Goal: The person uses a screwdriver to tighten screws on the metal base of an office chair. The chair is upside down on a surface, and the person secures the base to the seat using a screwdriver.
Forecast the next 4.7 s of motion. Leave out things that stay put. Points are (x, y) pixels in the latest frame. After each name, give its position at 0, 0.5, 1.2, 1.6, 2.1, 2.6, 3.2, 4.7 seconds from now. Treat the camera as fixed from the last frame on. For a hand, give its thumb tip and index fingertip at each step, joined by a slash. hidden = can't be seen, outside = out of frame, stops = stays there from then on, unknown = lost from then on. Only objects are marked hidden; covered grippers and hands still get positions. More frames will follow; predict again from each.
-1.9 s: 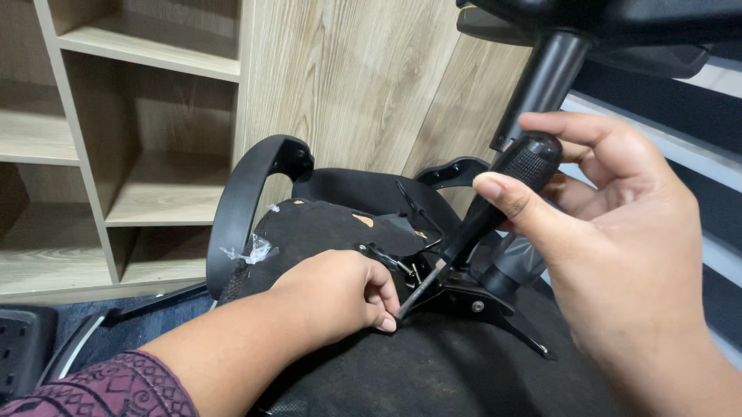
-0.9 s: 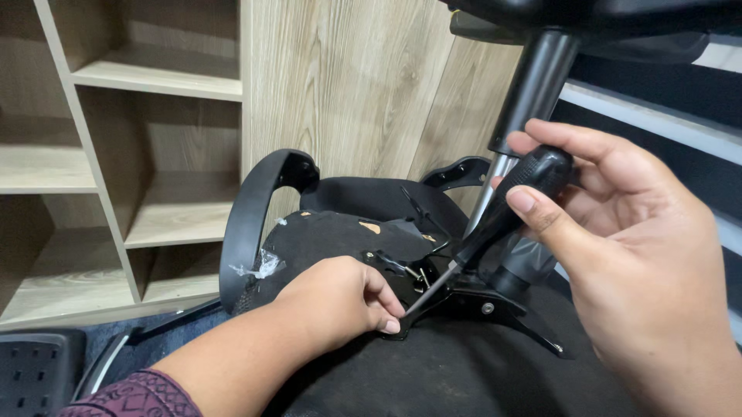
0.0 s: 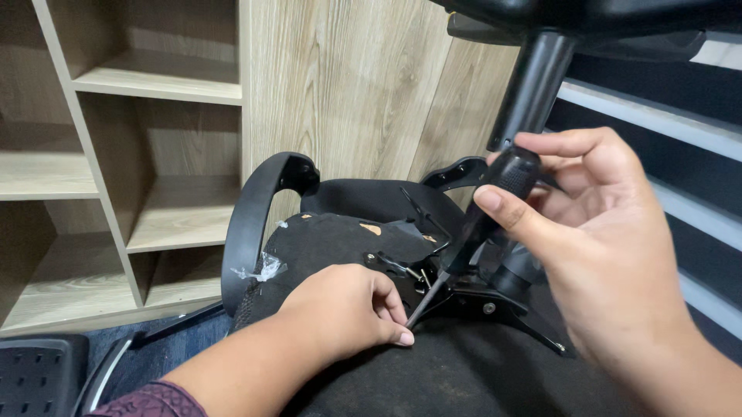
black-handled screwdriver: (479, 226) (477, 225) (506, 272) (517, 281) (507, 267) (509, 272) (514, 274) (527, 283)
left hand: (405, 346)/(391, 332) (407, 343)/(397, 330) (399, 337)/(396, 324) (399, 338)/(404, 332) (409, 334)/(398, 328) (409, 333)/(416, 316) (401, 328)/(402, 316) (371, 264)/(362, 265)
right hand: (492, 197)/(522, 147) (494, 194)/(533, 134) (517, 260)/(557, 193) (525, 266)/(565, 193) (491, 276)/(558, 172) (473, 300)/(583, 183) (474, 303)/(591, 182) (504, 297)/(613, 196)

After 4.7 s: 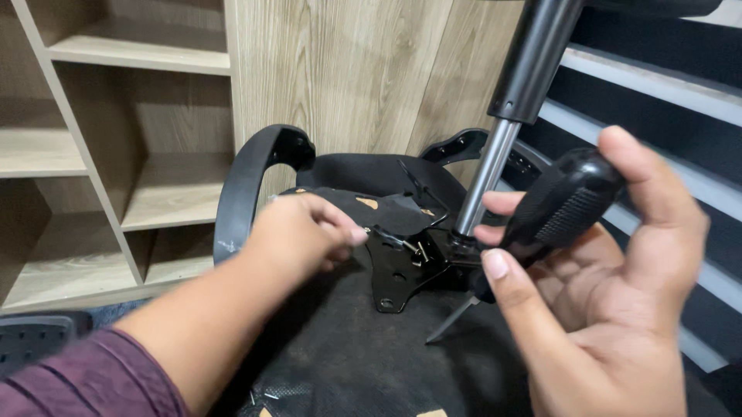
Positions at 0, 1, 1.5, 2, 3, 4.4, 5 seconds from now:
black-handled screwdriver: (524, 241) (554, 248) (520, 269) (492, 275) (439, 292) (425, 303) (420, 300)
small metal screw: hidden (309, 270) (336, 277) (363, 284) (343, 272) (349, 272) (353, 285)
left hand: (363, 234)/(354, 236) (325, 257)/(317, 258) (355, 263)/(351, 267) (361, 275)/(361, 270) (352, 256)/(341, 266) (352, 264)/(350, 269) (358, 271)/(351, 280)
right hand: (500, 258)/(622, 139) (518, 255)/(511, 252) (529, 249)/(513, 254) (506, 258)/(492, 261) (422, 315)/(398, 284) (402, 308)/(387, 290) (400, 304)/(398, 295)

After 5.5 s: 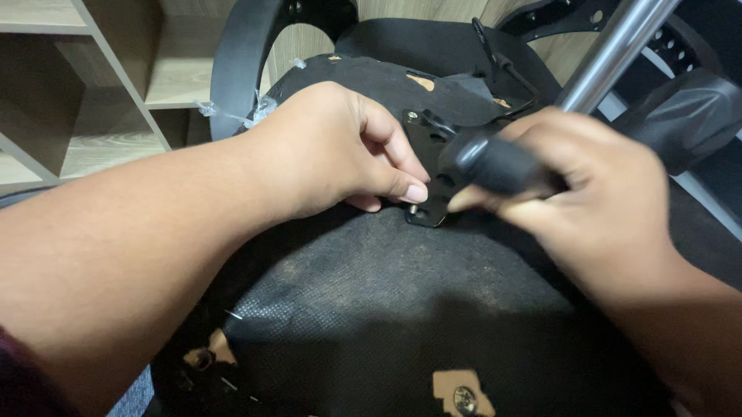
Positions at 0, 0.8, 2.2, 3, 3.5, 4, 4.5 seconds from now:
black-handled screwdriver: (545, 178) (729, 139) (682, 105) outside outside outside outside
small metal screw: (413, 208) hidden (437, 216) (436, 210) (440, 213) (438, 211) (460, 206)
left hand: (427, 194)/(418, 187) (424, 229)/(414, 212) (430, 234)/(437, 220) (436, 231)/(433, 217) (438, 229)/(433, 217) (444, 239)/(446, 210) (467, 232)/(452, 211)
right hand: (473, 206)/(492, 172) (688, 87)/(642, 97) outside/(639, 54) (718, 122)/(704, 162) (689, 124)/(695, 152) (641, 130)/(642, 140) (643, 128)/(634, 139)

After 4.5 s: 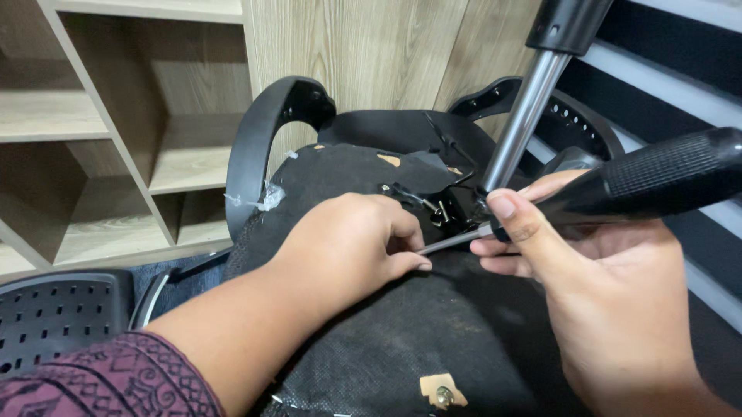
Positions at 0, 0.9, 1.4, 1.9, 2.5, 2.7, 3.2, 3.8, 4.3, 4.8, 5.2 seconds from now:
black-handled screwdriver: (580, 200) (567, 176) (553, 168) (562, 179) (562, 184) (568, 197) (558, 196) (552, 183) (552, 200) (553, 215) (558, 213)
small metal screw: (416, 254) (414, 254) (414, 253) (418, 261) (414, 261) (415, 263) (414, 264) (403, 262) (397, 262) (397, 262) (409, 262)
left hand: (423, 272)/(411, 257) (419, 269)/(400, 256) (427, 271)/(407, 259) (424, 275)/(407, 266) (417, 272)/(406, 264) (421, 277)/(409, 262) (427, 278)/(410, 263) (402, 274)/(411, 256) (363, 226)/(377, 223) (359, 222)/(369, 224) (418, 282)/(418, 261)
right hand: (505, 200)/(505, 205) (666, 134)/(685, 94) (648, 111)/(647, 55) (659, 122)/(658, 64) (656, 135)/(678, 87) (656, 129)/(696, 111) (690, 119)/(700, 120) (682, 149)/(670, 100) (670, 144)/(684, 128) (669, 138)/(679, 140) (688, 145)/(678, 145)

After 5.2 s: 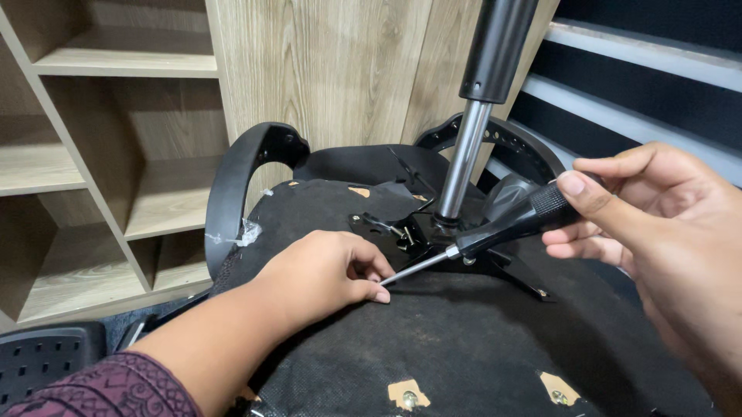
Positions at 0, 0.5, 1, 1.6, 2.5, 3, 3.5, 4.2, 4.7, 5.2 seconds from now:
black-handled screwdriver: (493, 233) (490, 226) (474, 212) (458, 200) (489, 230) (499, 331) (486, 334) (524, 307) (505, 312) (502, 310)
small metal screw: (379, 285) (378, 278) (376, 277) (378, 276) (380, 280) (368, 278) (356, 275) (348, 274) (349, 275) hidden
left hand: (385, 302)/(385, 283) (377, 290)/(369, 282) (380, 288)/(368, 283) (379, 287)/(373, 282) (378, 290)/(376, 281) (364, 283)/(369, 274) (376, 290)/(365, 277) (369, 286)/(356, 278) (371, 285)/(357, 278) (336, 246)/(328, 247)
right hand: (575, 174)/(574, 174) (560, 192)/(573, 180) (539, 183)/(565, 151) (548, 138)/(553, 141) (505, 230)/(516, 217) (488, 365)/(495, 320) (472, 375)/(473, 324) (509, 306)/(527, 295) (486, 318)/(494, 301) (485, 313)/(493, 299)

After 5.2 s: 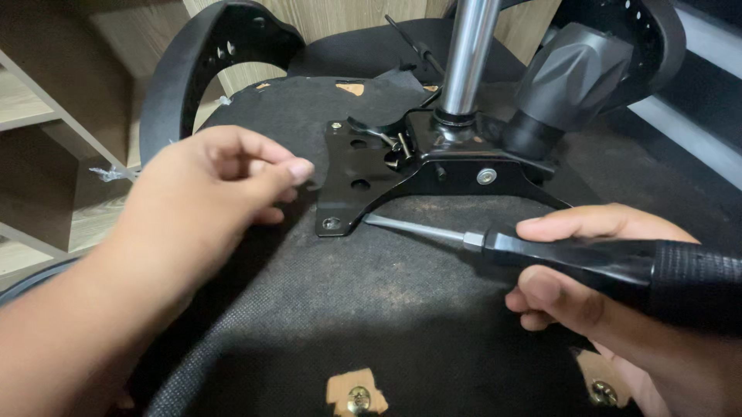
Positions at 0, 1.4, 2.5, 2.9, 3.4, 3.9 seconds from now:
black-handled screwdriver: (562, 257) (542, 226) (472, 185) (291, 167) (251, 131) (267, 130)
left hand: (302, 171)/(295, 174) (287, 165)/(287, 173) (295, 147)/(308, 186) (305, 120)/(341, 181) (249, 111)/(278, 151) (275, 122)/(277, 172)
right hand: (534, 263)/(548, 239) (556, 214)/(520, 225) (475, 236)/(471, 160) (420, 201)/(371, 108) (427, 38)/(453, 57) outside/(456, 41)

